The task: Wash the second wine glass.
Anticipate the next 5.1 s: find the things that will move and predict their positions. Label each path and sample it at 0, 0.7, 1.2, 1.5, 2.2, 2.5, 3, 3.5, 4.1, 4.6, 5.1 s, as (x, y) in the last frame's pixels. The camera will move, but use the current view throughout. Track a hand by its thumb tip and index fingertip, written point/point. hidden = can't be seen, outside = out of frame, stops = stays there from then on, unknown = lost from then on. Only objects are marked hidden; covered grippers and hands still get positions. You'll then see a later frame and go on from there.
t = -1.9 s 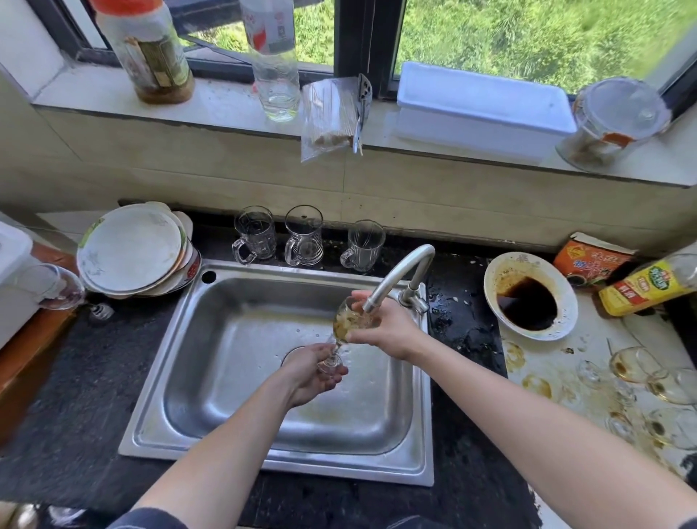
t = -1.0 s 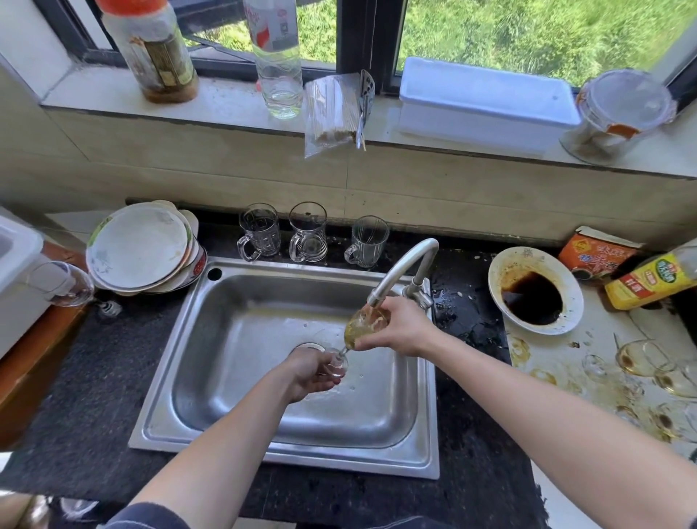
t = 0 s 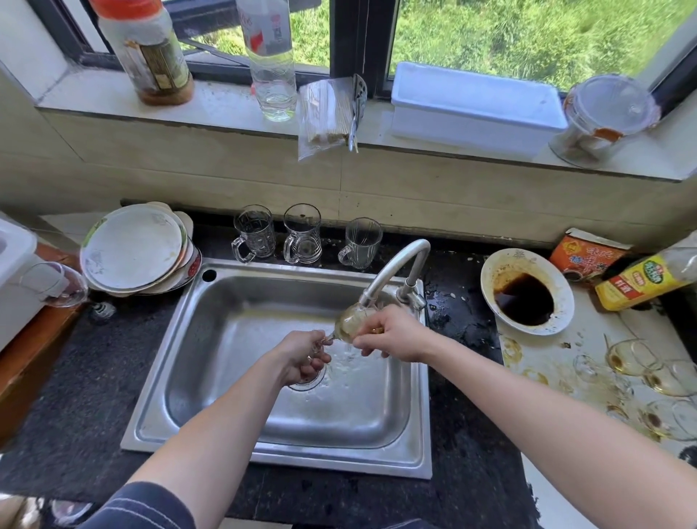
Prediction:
clear stemmed wine glass: (348, 325) (347, 322) (353, 324) (352, 324) (330, 336) (351, 314) (345, 320) (341, 325) (340, 326) (335, 337) (338, 333)
left hand: (323, 335)/(328, 346) (328, 328)/(337, 331) (328, 331)/(333, 335) (325, 323)/(324, 332) (301, 339)/(305, 340) (334, 335)/(336, 341) (329, 329)/(334, 345) (310, 335)/(316, 346) (311, 342)/(315, 352) (306, 340)/(308, 353) (303, 321)/(302, 329)
right hand: (354, 342)/(354, 345) (348, 334)/(357, 340) (353, 344)/(353, 341) (367, 308)/(369, 324) (335, 329)/(344, 315) (359, 326)/(373, 318) (344, 342)/(338, 331) (352, 338)/(345, 318) (356, 338)/(342, 320) (346, 353)/(339, 351) (352, 321)/(357, 327)

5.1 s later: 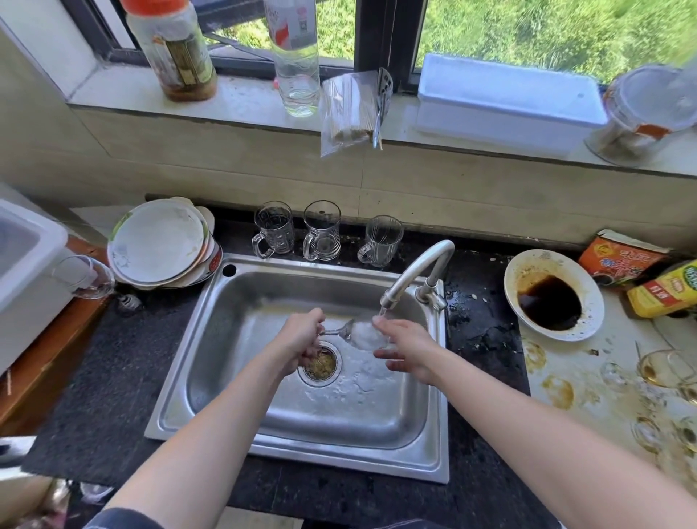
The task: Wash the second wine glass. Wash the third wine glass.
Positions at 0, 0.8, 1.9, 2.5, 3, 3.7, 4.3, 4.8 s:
clear stemmed wine glass: (357, 333) (367, 329) (350, 338) (304, 346) (142, 326) (121, 291) (148, 290) (148, 290)
left hand: (322, 320)/(321, 328) (341, 350)/(343, 360) (299, 320)/(296, 325) (254, 348)/(258, 356) (116, 367)/(137, 382) (110, 378)/(119, 384) (340, 393)/(348, 402) (500, 423)/(506, 434)
right hand: (371, 322)/(376, 327) (383, 337)/(389, 330) (379, 345)/(388, 344) (315, 373)/(331, 338) (146, 334)/(172, 301) (135, 305)/(153, 260) (446, 401)/(447, 399) outside

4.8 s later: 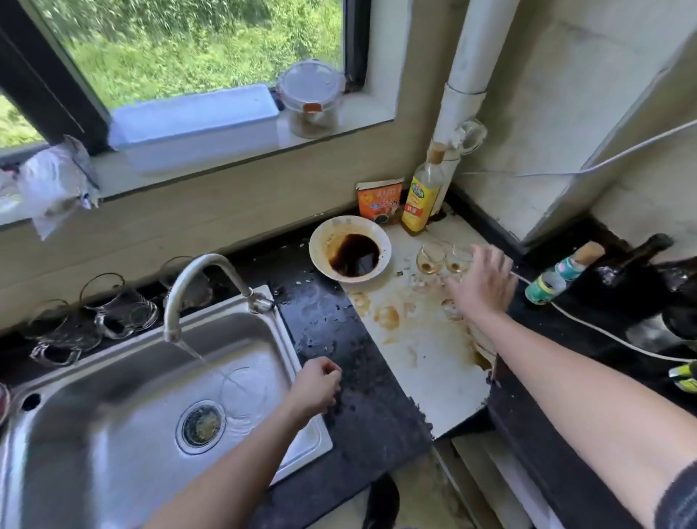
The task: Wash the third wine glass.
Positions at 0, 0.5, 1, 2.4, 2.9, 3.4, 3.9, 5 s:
clear stemmed wine glass: (466, 302) (449, 277) (250, 345) (200, 365) (204, 356) (200, 359) (209, 355) (244, 373)
left hand: (330, 373)/(340, 378) (325, 365)/(333, 368) (207, 359)/(218, 365) (155, 370)/(160, 378) (150, 347)/(160, 363) (151, 360)/(160, 370) (157, 346)/(178, 351) (209, 347)/(212, 343)
right hand: (446, 279)/(473, 255) (426, 284)/(442, 267) (255, 326)/(262, 329) (184, 383)/(186, 360) (180, 356)/(194, 356) (181, 348)/(191, 348) (181, 359)/(203, 347) (228, 392)/(240, 380)

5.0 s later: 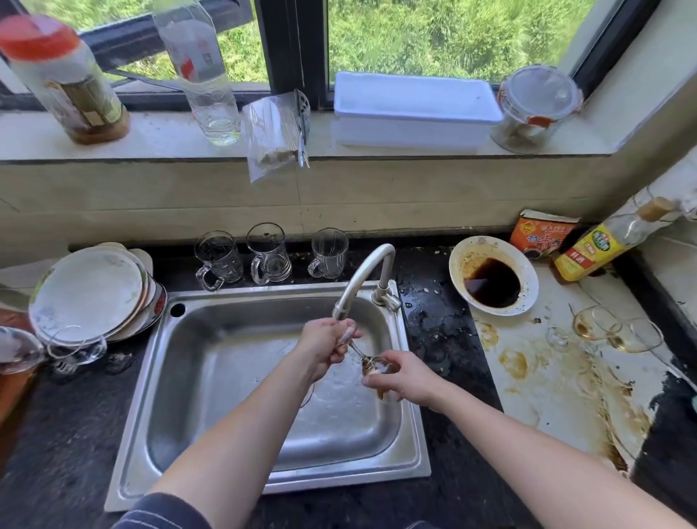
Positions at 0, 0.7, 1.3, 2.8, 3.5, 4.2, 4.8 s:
clear stemmed wine glass: (375, 368) (375, 362) (354, 323) (328, 334) (331, 347) (314, 350) (328, 333)
left hand: (349, 329)/(354, 327) (335, 334)/(346, 330) (325, 347)/(327, 338) (301, 359)/(306, 356) (302, 366)/(305, 369) (290, 326)/(282, 324) (306, 347)/(314, 350)
right hand: (362, 383)/(368, 373) (361, 373)/(368, 361) (343, 327)/(353, 304) (321, 347)/(324, 316) (322, 348)/(340, 328) (348, 340)/(348, 326) (330, 350)/(331, 351)

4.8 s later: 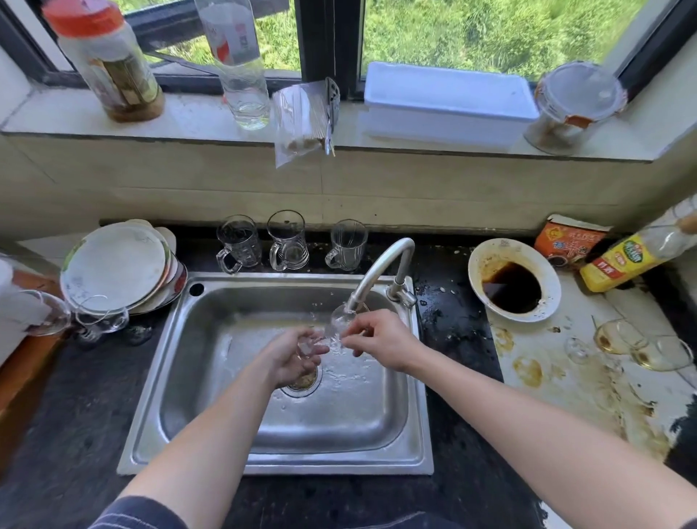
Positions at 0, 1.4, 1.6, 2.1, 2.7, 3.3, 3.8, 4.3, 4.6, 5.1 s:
clear stemmed wine glass: (341, 323) (335, 319) (336, 324) (331, 336) (338, 329) (346, 340) (287, 374) (126, 344) (64, 359) (52, 360)
left hand: (318, 336)/(325, 339) (311, 342)/(316, 339) (315, 337)/(321, 350) (303, 317)/(299, 325) (314, 363)/(316, 362) (316, 359)/(317, 377) (249, 362)/(237, 401) (74, 441)/(72, 458) (38, 450)/(45, 460) (52, 434)/(54, 443)
right hand: (342, 340)/(343, 341) (329, 331)/(332, 334) (330, 318)/(339, 334) (379, 331)/(376, 338) (349, 333)/(354, 312) (352, 321)/(361, 336) (292, 349)/(291, 385) (78, 358)/(125, 329) (24, 383)/(47, 346) (34, 387)/(71, 352)

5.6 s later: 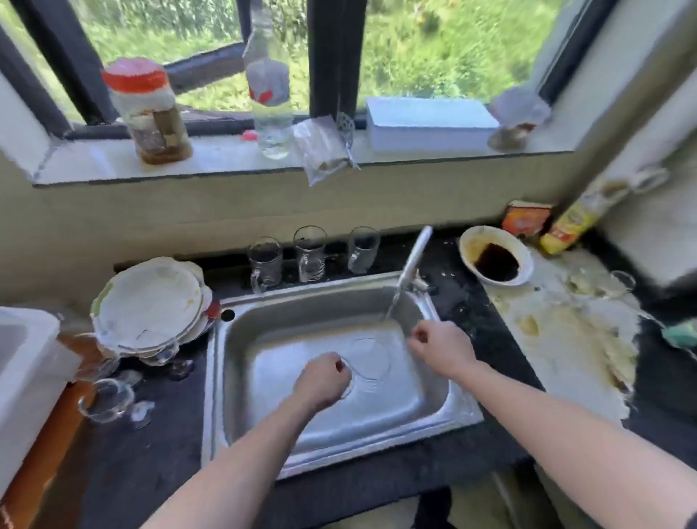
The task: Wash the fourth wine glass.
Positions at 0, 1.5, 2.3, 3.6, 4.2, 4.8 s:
clear stemmed wine glass: (580, 285) (460, 304) (382, 319) (391, 317) (405, 316) (423, 307)
left hand: (345, 369)/(345, 378) (424, 307)/(417, 304) (352, 326)/(352, 327) (351, 312)/(352, 325) (376, 303)/(371, 310) (391, 304)/(393, 304)
right hand: (410, 338)/(414, 339) (463, 297)/(461, 288) (383, 292)/(386, 310) (378, 305)/(381, 307) (393, 306)/(396, 310) (421, 287)/(420, 296)

